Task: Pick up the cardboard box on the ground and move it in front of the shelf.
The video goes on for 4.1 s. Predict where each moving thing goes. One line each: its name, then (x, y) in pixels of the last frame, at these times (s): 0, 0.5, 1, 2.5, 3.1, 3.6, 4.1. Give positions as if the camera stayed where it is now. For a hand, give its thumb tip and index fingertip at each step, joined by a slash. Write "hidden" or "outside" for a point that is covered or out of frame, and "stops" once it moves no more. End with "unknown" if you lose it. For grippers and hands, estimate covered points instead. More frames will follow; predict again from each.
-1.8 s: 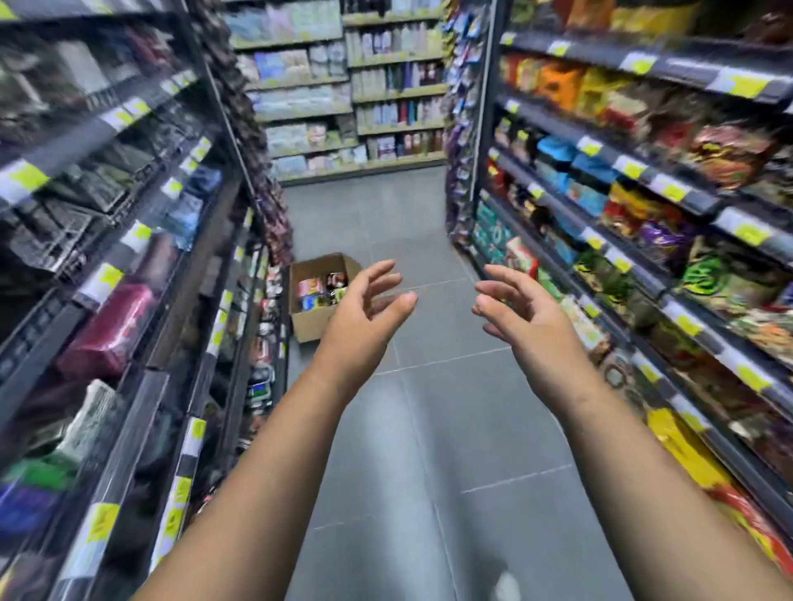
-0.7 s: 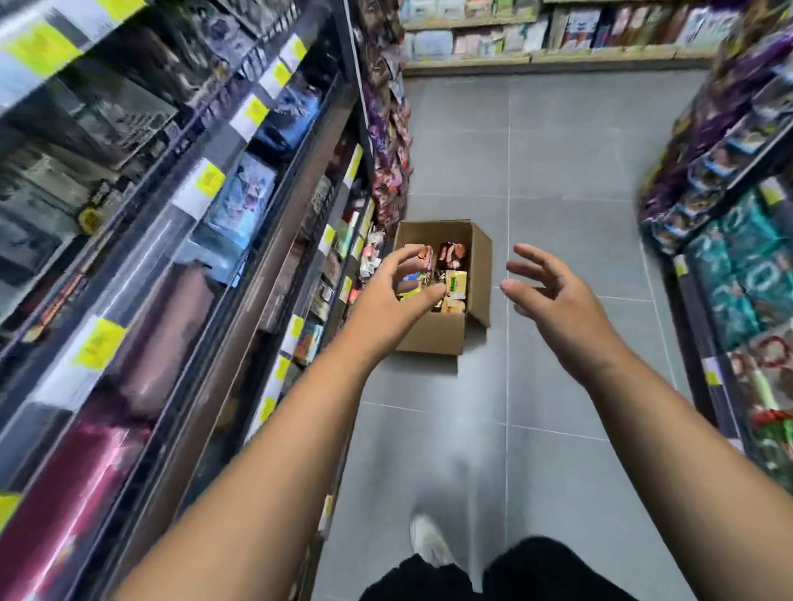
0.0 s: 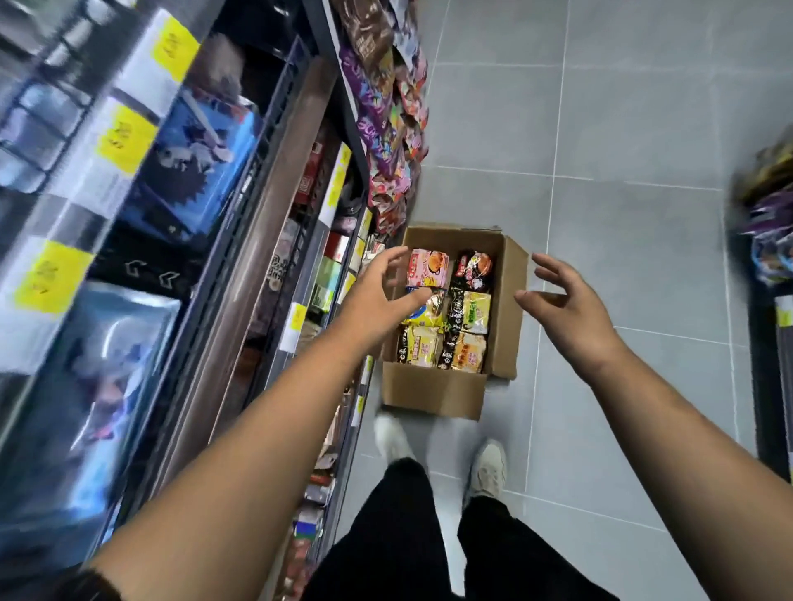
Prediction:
open cardboard box: (451, 317) (451, 317) (451, 317) (696, 294) outside outside outside
orange and black noodle pack: (462, 352) (462, 352) (462, 352) (675, 380) outside outside outside
green and black noodle pack: (468, 311) (468, 311) (468, 311) (734, 309) outside outside outside
pale yellow noodle pack: (420, 346) (420, 346) (420, 346) (587, 308) (700, 479) outside outside
black and red noodle pack: (473, 270) (473, 270) (473, 270) outside outside outside hidden
left hand: (428, 290)/(408, 248) (413, 292)/(401, 263) (413, 310)/(406, 283) (594, 200)/(686, 136) outside outside unknown
right hand: (515, 291)/(530, 253) (483, 303)/(496, 277) (473, 318)/(487, 287) outside outside unknown

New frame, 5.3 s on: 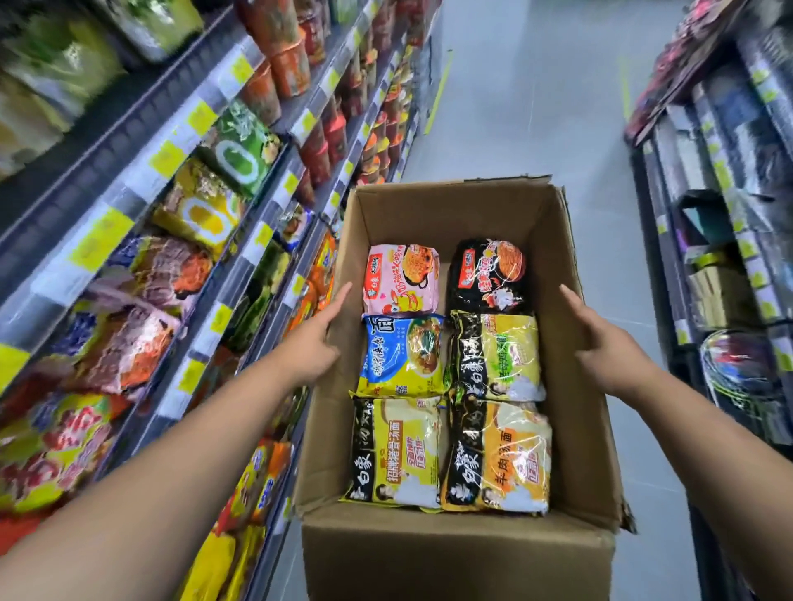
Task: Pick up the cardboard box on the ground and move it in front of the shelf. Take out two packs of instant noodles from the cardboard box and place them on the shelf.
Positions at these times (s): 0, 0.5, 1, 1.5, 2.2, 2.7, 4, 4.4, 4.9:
open cardboard box: (456, 384) (450, 252) (441, 200) (435, 212) (420, 261) (412, 267) stops
orange and black noodle pack: (498, 455) (475, 294) (457, 229) (446, 237) (426, 287) (419, 294) (422, 255) stops
green and black noodle pack: (497, 357) (482, 240) (465, 194) (454, 210) (433, 264) stops
pale yellow noodle pack: (394, 451) (400, 304) (400, 245) (403, 250) (394, 293) (387, 301) stops
black and red noodle pack: (488, 275) (486, 205) (471, 177) (463, 197) (442, 247) (434, 252) stops
left hand: (335, 342)/(356, 273) (360, 227)/(385, 174) (369, 184)/(388, 143) (381, 203)/(397, 172) (378, 256)/(390, 231) (374, 265)/(374, 244) (406, 191)/(391, 193) (413, 224)/(400, 227) (422, 288)/(404, 300)
right hand: (587, 348)/(553, 281) (550, 247)/(530, 188) (516, 196)/(502, 150) (493, 217)/(484, 180) (459, 271)/(457, 246) (447, 277)/(445, 254) (428, 190)/(422, 182) (430, 210)/(421, 206) (431, 265)/(423, 257)

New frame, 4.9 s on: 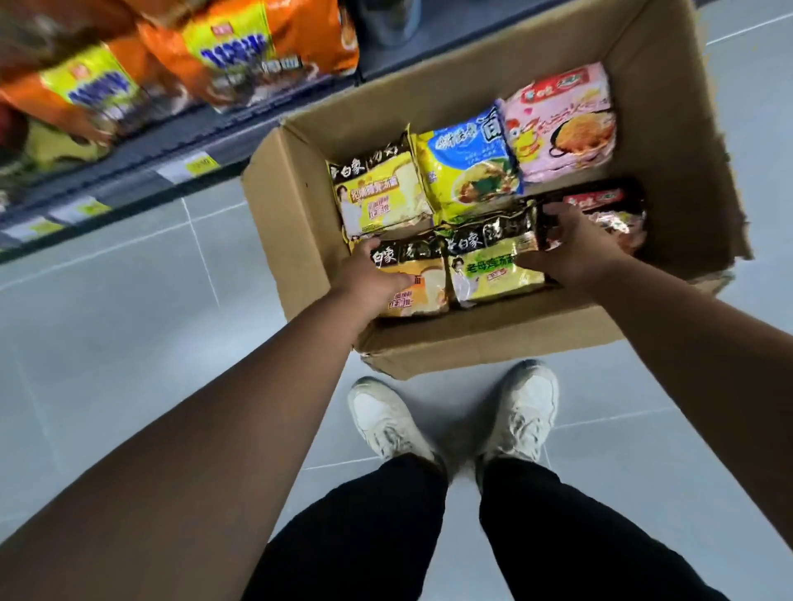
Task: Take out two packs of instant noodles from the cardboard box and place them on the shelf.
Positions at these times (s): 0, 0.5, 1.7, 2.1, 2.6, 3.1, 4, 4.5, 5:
green and black noodle pack: (493, 254) (490, 255) (717, 101) hidden hidden hidden hidden hidden hidden
left hand: (416, 274)/(378, 237) (426, 284)/(360, 247) (319, 174)/(235, 44) unknown
right hand: (512, 261)/(545, 214) (494, 270)/(540, 208) (749, 94)/outside unknown

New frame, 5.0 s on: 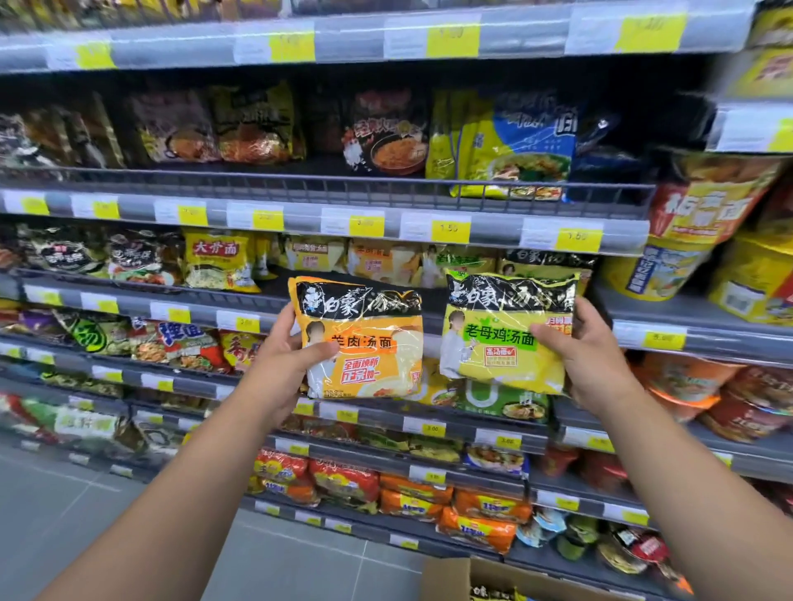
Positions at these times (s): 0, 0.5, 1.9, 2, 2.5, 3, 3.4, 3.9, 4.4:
orange and black noodle pack: (359, 340) (411, 295) (387, 285) (386, 286) (360, 281) (328, 274) (348, 271) (356, 269) (362, 267)
green and black noodle pack: (508, 331) (541, 308) (531, 295) stops
left hand: (341, 344)/(321, 297) (389, 305)/(384, 269) (371, 291)/(365, 264) (371, 293)/(366, 269) (347, 290)/(339, 268) (321, 275)/(309, 255) (340, 272)/(328, 261) (350, 272)/(347, 260) (355, 291)/(359, 267)
right hand: (527, 324)/(542, 294) (558, 303)/(570, 283) (542, 315)/(563, 300) (536, 315)/(558, 315) (411, 291)/(427, 279) (358, 284)/(383, 288) (380, 279)/(394, 261) (394, 278)/(390, 266) (390, 294)/(396, 267)

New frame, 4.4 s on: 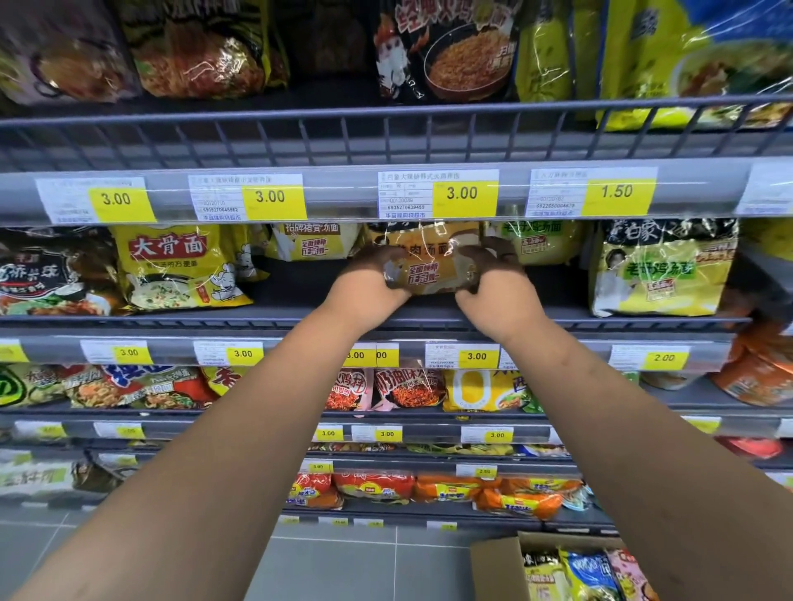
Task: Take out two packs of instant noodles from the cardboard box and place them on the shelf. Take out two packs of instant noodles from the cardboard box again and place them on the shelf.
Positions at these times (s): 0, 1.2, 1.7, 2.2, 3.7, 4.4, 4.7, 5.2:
orange and black noodle pack: (428, 255) (416, 239) stops
orange and black noodle pack: hidden outside outside outside outside (724, 561) (757, 536) (624, 398)
left hand: (409, 288)/(405, 250) (781, 542)/(745, 486) outside/(661, 599) outside (593, 598)/(574, 590) (691, 559)/(663, 532) (745, 541)/(639, 488) (549, 379)/(548, 368)
right hand: (461, 286)/(460, 244) outside outside/(765, 598) outside outside outside outside outside

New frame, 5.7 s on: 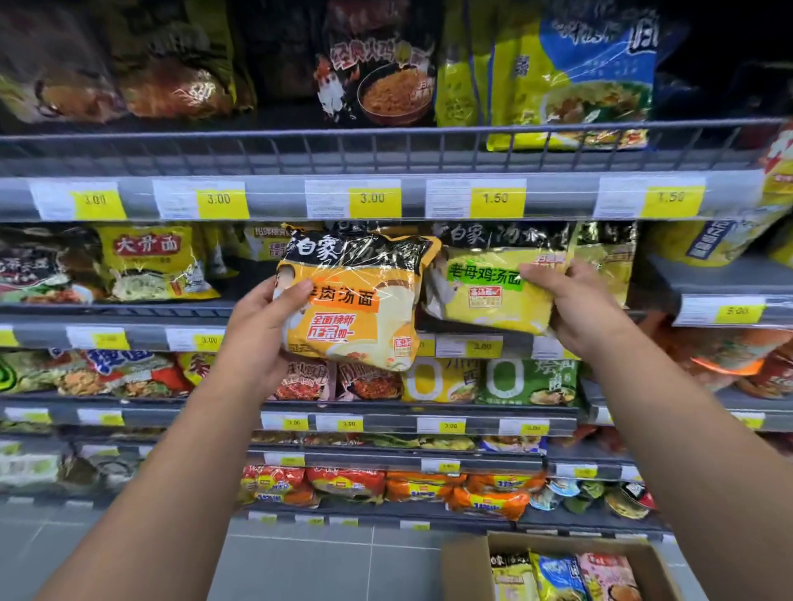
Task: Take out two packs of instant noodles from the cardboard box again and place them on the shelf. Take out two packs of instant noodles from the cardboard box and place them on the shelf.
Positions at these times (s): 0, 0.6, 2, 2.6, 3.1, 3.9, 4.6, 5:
orange and black noodle pack: (352, 297) (334, 288) (358, 265) (360, 261) (382, 271) hidden hidden hidden
green and black noodle pack: (498, 278) (466, 267) (476, 265) (476, 265) (476, 265) hidden hidden hidden
left hand: (310, 283)/(311, 278) (298, 279)/(301, 275) (343, 287)/(319, 268) (350, 288)/(343, 272) (471, 376)/(456, 342) outside/(644, 586) outside outside
right hand: (514, 270)/(523, 266) (480, 258)/(507, 237) (385, 299)/(403, 277) (387, 292)/(401, 283) (489, 374)/(499, 337) outside/(750, 584) outside outside

